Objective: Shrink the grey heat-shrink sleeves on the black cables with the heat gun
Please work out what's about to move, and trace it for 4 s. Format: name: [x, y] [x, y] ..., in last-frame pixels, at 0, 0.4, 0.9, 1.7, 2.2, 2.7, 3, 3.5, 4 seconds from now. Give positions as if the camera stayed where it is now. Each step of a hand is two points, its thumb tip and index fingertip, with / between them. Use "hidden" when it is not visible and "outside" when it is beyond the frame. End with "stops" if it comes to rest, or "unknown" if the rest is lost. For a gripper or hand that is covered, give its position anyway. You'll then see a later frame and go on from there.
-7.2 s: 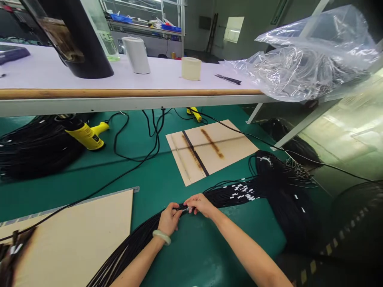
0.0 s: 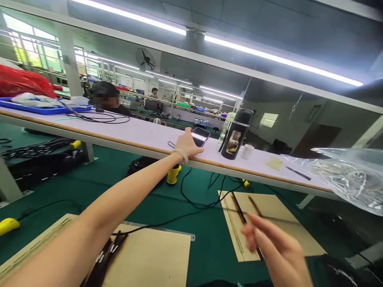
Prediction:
purple-cased smartphone: [199, 137] [225, 177] [241, 195] [231, 200] [209, 174] [204, 146] [265, 202] [323, 253] [312, 250]
left hand: [200, 150]/[192, 131] [222, 203]/[213, 162] [236, 223]/[225, 180] [227, 221]/[218, 187] [210, 191]/[198, 162] [212, 162]/[194, 137] [264, 228]/[255, 186] [313, 278]/[311, 233] [314, 283]/[300, 231]
right hand: [247, 217]/[241, 203] [237, 181]/[225, 167] [260, 203]/[241, 179] [248, 229]/[235, 195] [249, 245]/[236, 217] outside/[267, 275] [299, 274]/[282, 241] [298, 262]/[313, 248] [315, 265]/[306, 243]

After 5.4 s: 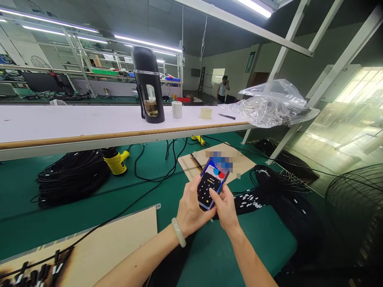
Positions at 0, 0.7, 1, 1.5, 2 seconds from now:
purple-cased smartphone: [212, 184] [211, 185] [209, 184] [199, 188] [190, 194]
left hand: [215, 201]/[200, 176] [212, 204]/[198, 178] [210, 204]/[195, 178] [199, 207]/[184, 185] [193, 211]/[174, 188]
right hand: [211, 188]/[212, 181] [211, 190]/[210, 179] [205, 196]/[207, 182] [187, 213]/[200, 186] [182, 206]/[193, 187]

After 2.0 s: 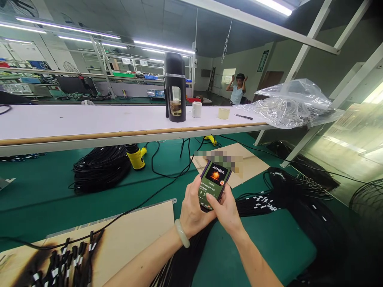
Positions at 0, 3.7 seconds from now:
purple-cased smartphone: [214, 186] [197, 190]
left hand: [215, 202]/[201, 179] [198, 206]/[179, 185]
right hand: [207, 196]/[214, 180] [195, 199]/[199, 182]

